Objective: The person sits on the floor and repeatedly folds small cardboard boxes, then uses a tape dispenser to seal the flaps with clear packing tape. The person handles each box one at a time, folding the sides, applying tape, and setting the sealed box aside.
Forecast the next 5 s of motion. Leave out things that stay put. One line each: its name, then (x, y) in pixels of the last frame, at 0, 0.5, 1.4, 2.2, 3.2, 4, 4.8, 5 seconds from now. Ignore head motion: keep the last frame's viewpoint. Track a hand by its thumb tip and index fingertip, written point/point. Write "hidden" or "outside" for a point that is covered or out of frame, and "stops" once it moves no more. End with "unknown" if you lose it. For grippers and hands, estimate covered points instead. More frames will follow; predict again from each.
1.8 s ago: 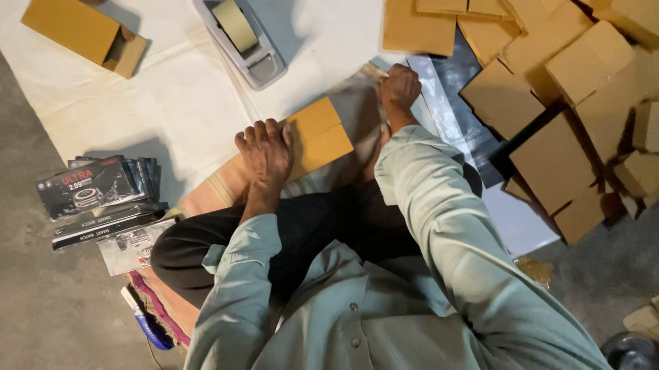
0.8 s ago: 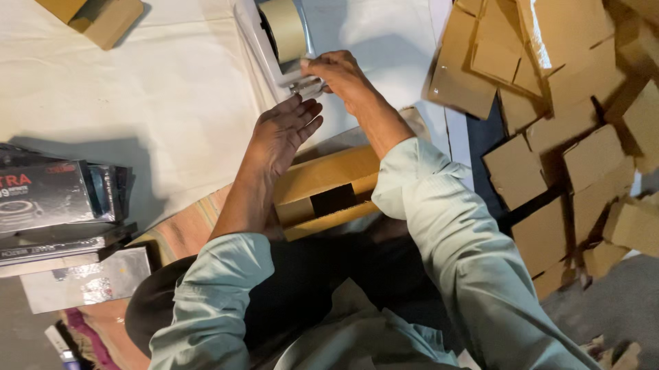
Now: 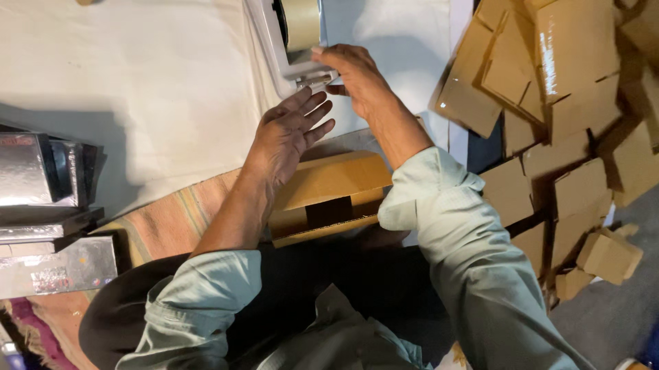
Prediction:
strip of clear packing tape: hidden hidden hidden (302, 61) (304, 85) (307, 109) (305, 112) (304, 114)
left hand: (306, 118)/(309, 92) (294, 115)/(298, 92) (297, 122)/(300, 89) (292, 132)/(298, 89) (291, 142)/(301, 95) (288, 139)/(297, 94) (286, 117)/(293, 93) (284, 113)/(295, 91)
right hand: (319, 51)/(325, 62) (330, 50)/(317, 67) (303, 60)/(305, 67) (304, 58)/(325, 40) (312, 104)/(333, 77) (316, 130)/(335, 104) (312, 131)/(325, 111) (311, 134)/(325, 116)

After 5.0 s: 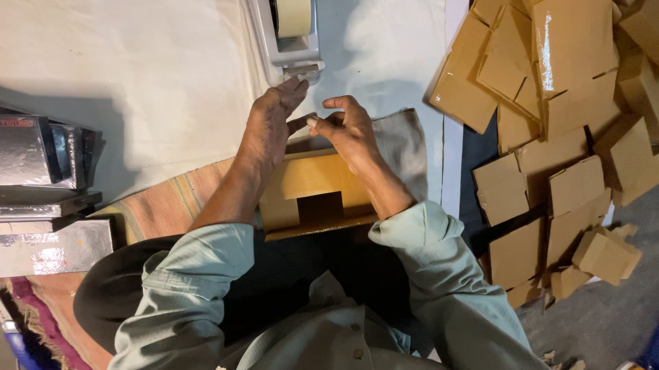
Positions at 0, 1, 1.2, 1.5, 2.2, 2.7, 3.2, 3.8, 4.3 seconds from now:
small brown cardboard box: (316, 195) (316, 195) (316, 195) (316, 195) (316, 195) (316, 195) (316, 195) (318, 173) (313, 160)
strip of clear packing tape: (305, 101) (300, 107) (298, 109) (297, 116) (319, 131) (337, 250) (332, 238) (329, 193) (319, 163)
left hand: (287, 97)/(296, 80) (304, 83)/(304, 83) (304, 85)/(304, 88) (303, 85)/(301, 100) (325, 119)/(325, 115) (329, 251)/(331, 228) (343, 249)/(343, 231) (321, 184)/(324, 172) (306, 160)/(300, 147)
right hand: (312, 121)/(325, 104) (303, 130)/(306, 133) (303, 131)/(306, 131) (304, 126)/(313, 119) (323, 147)/(326, 148) (352, 250)/(345, 238) (332, 236)/(337, 227) (338, 202)/(345, 198) (334, 156)/(339, 164)

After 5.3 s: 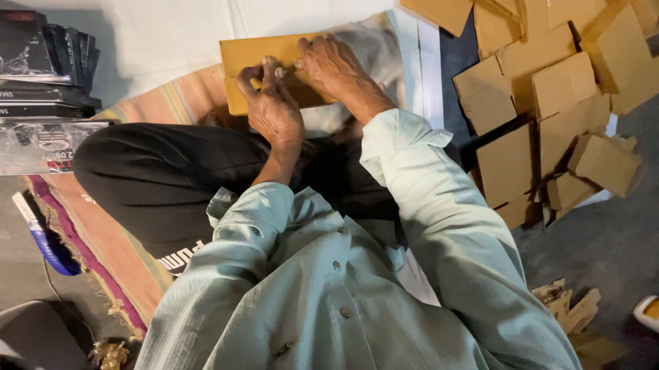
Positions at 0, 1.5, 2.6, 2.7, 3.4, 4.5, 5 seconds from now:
small brown cardboard box: (278, 72) (281, 68) (292, 68) (290, 67) (289, 72) (307, 70) (308, 71)
strip of clear packing tape: (285, 68) (283, 70) (303, 64) (303, 64) (290, 71) (310, 74) (309, 76)
left hand: (278, 72)/(272, 59) (276, 72)/(265, 53) (232, 67)/(231, 62) (232, 70)/(239, 65) (221, 69)/(244, 60) (302, 69)/(237, 36) (303, 78)/(244, 60)
right hand: (297, 63)/(307, 49) (306, 103)/(294, 58) (261, 104)/(253, 52) (248, 116)/(239, 62) (273, 135)/(290, 62) (332, 73)/(357, 62) (314, 75)/(360, 58)

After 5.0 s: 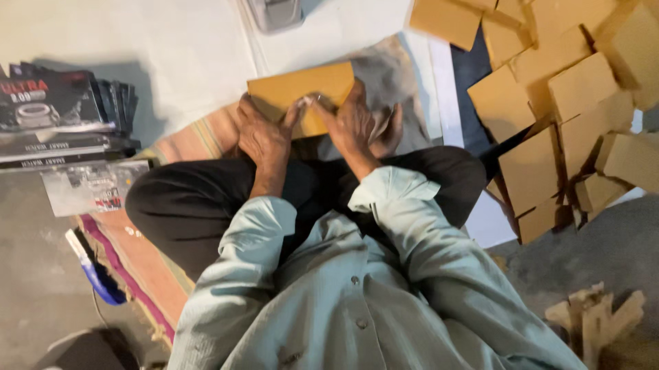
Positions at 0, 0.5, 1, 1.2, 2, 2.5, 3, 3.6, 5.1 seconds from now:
small brown cardboard box: (303, 100) (301, 101) (303, 102) (303, 104) (309, 100) (307, 108) (335, 80) outside hidden
left hand: (300, 105)/(244, 93) (297, 102)/(252, 100) (267, 97)/(254, 102) (244, 103)/(247, 96) (236, 92)/(251, 97) (297, 154)/(272, 133) (320, 157)/(301, 152) (330, 148)/(315, 148) (330, 152)/(315, 156)
right hand: (310, 101)/(353, 81) (318, 91)/(352, 84) (340, 86)/(350, 87) (363, 88)/(356, 74) (347, 117)/(355, 114) (376, 110)/(344, 137) (384, 112)/(376, 116) outside (387, 165)/(386, 157)

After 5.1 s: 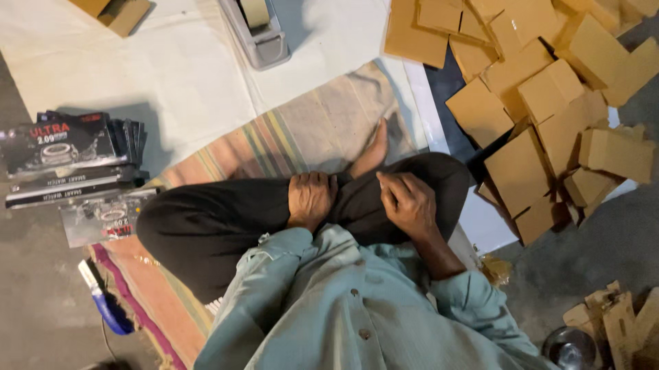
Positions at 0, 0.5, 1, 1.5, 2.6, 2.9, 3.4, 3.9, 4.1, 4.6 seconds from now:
small brown cardboard box: (521, 182) (521, 182) (521, 182) (523, 178) (521, 179) (500, 181) (435, 99) (297, 127) (308, 101) (274, 106)
left hand: (335, 177)/(322, 183) (333, 169)/(318, 174) (333, 169)/(317, 172) (330, 169)/(314, 173) (327, 178)/(317, 170) (330, 176)/(319, 168) (310, 154)/(310, 149) (255, 145)/(242, 140) (267, 150)/(231, 143) (276, 86)/(248, 77)
right hand: (384, 182)/(382, 175) (383, 180)/(386, 169) (477, 145)/(475, 138) (506, 155)/(494, 147) (499, 166)/(489, 157) (483, 199)/(471, 196) (434, 152)/(424, 150) (322, 133)/(317, 139) (326, 108)/(320, 98) (271, 120)/(294, 88)

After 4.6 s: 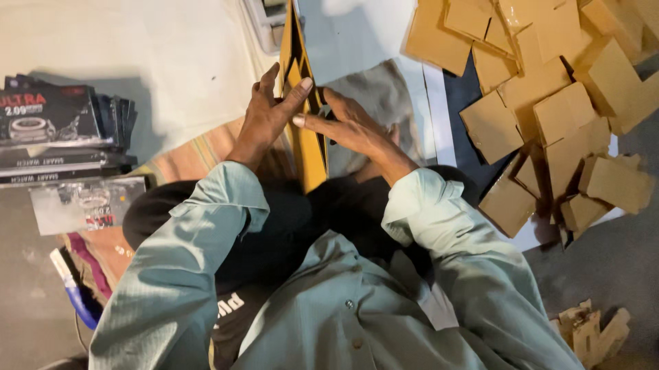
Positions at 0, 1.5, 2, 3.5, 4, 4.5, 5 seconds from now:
small brown cardboard box: (303, 108) (324, 114) (324, 103) (326, 96) (319, 103) (313, 108) (304, 121)
left hand: (308, 87)/(273, 69) (274, 98)/(272, 79) (284, 98)/(274, 67) (299, 114)/(284, 67) (298, 76)/(285, 73) (298, 69)/(290, 77) (276, 49)/(279, 42)
right hand: (297, 123)/(322, 89) (377, 98)/(377, 84) (374, 92)/(377, 59) (345, 89)/(346, 47) (337, 98)/(348, 58) (330, 98)/(346, 65) (330, 104)/(341, 75)

